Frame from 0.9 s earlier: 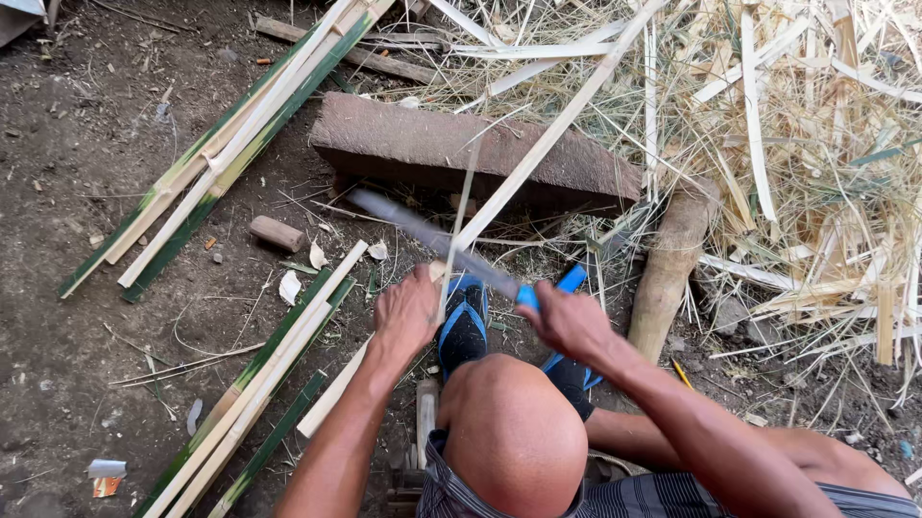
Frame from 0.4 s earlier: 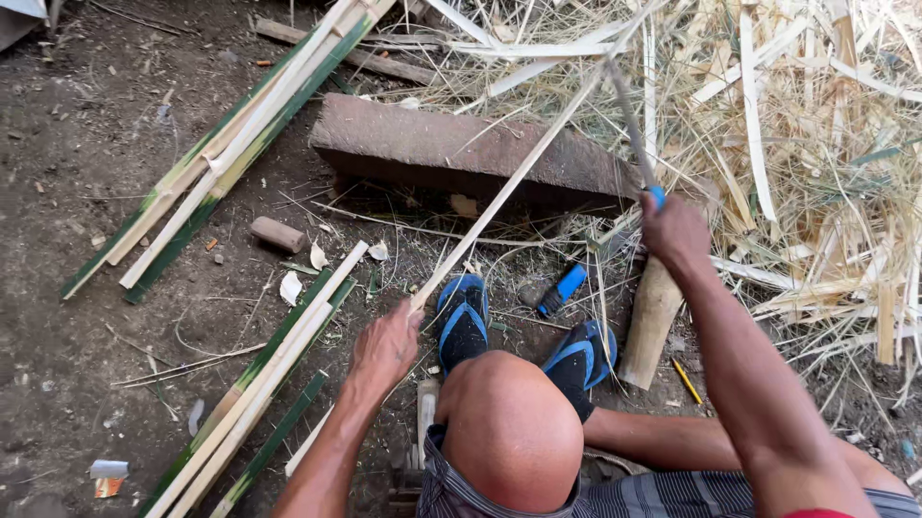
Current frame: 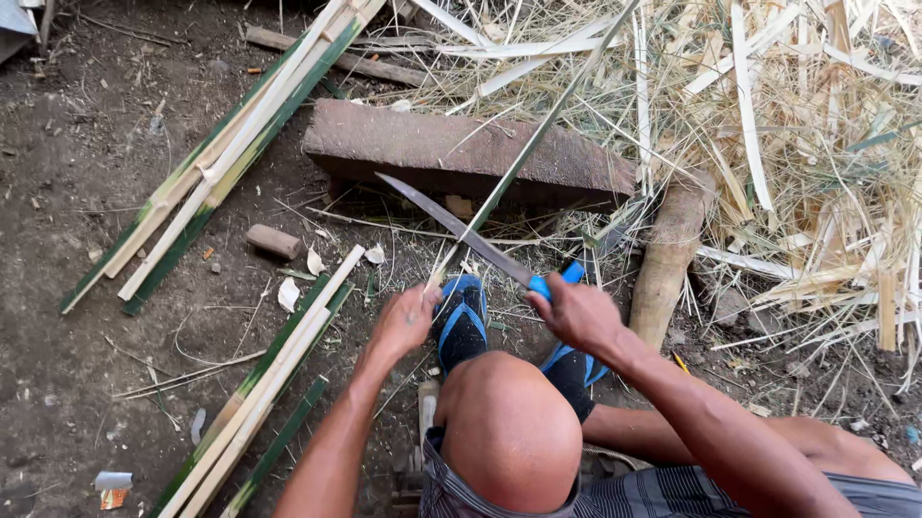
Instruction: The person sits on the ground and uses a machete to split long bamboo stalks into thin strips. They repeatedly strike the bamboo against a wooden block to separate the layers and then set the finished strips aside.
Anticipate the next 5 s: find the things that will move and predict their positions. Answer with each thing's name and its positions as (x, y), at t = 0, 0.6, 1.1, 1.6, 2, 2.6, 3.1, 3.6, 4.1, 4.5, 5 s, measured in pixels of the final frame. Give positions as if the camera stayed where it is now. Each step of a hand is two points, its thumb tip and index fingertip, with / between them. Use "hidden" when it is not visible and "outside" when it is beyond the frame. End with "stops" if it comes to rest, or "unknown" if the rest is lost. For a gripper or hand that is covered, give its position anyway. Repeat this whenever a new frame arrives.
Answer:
machete with blue handle: (478, 245) (564, 169) (573, 161) (513, 214) (555, 191) (570, 156) (565, 190) (468, 285) (499, 224) (627, 166) (463, 290)
long green-backed bamboo strip: (473, 229) (476, 211) (452, 240) (464, 228) (453, 248) (455, 245) (453, 258) (454, 258) (455, 260) (460, 257) (459, 254)
left hand: (432, 289)/(433, 296) (483, 213)/(478, 223) (409, 315)/(408, 318) (464, 236)/(472, 211) (414, 313)/(410, 309) (409, 316)/(399, 327) (405, 330)/(403, 322) (415, 318)/(414, 321) (421, 313)/(418, 298) (408, 327)/(406, 310) (415, 322)/(412, 304)
right hand: (525, 305)/(546, 300) (580, 215)/(604, 229) (599, 213)/(622, 228) (549, 262)/(568, 262) (580, 225)/(599, 229) (593, 214)/(622, 223) (592, 236)/(615, 239) (564, 286)/(575, 273) (538, 291)/(564, 290) (620, 212)/(641, 232) (539, 305)/(564, 294)

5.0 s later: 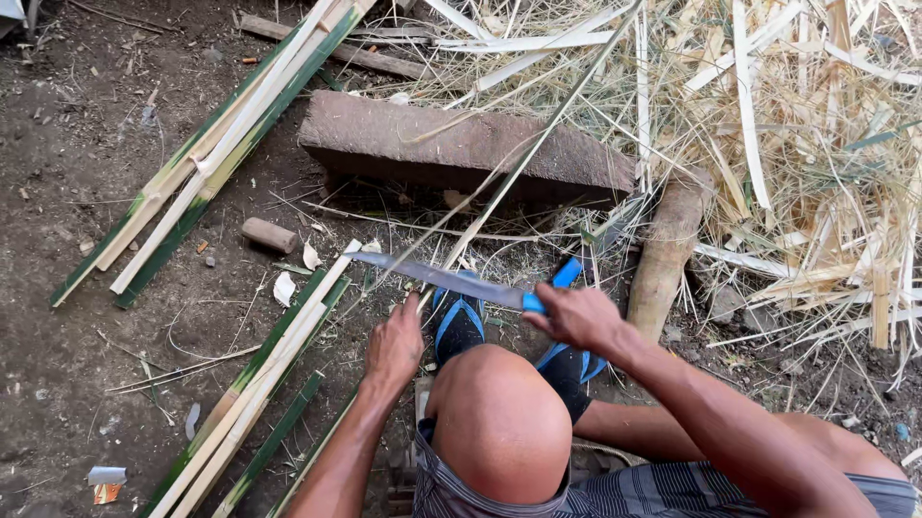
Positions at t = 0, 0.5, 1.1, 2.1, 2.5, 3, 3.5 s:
machete with blue handle: (461, 283) (545, 191) (525, 209) (579, 173) (516, 217) (484, 255) (538, 205)
left hand: (412, 315)/(409, 297) (479, 239)/(468, 218) (439, 283)/(430, 248) (411, 332)/(418, 341) (426, 319)/(427, 323) (423, 318)/(414, 310) (399, 343)/(390, 335)
right hand: (538, 301)/(562, 290) (566, 256)/(585, 257) (561, 262)/(587, 262) (608, 215)/(623, 233) (559, 264)/(582, 264) (545, 298)/(569, 283) (572, 254)/(591, 253)

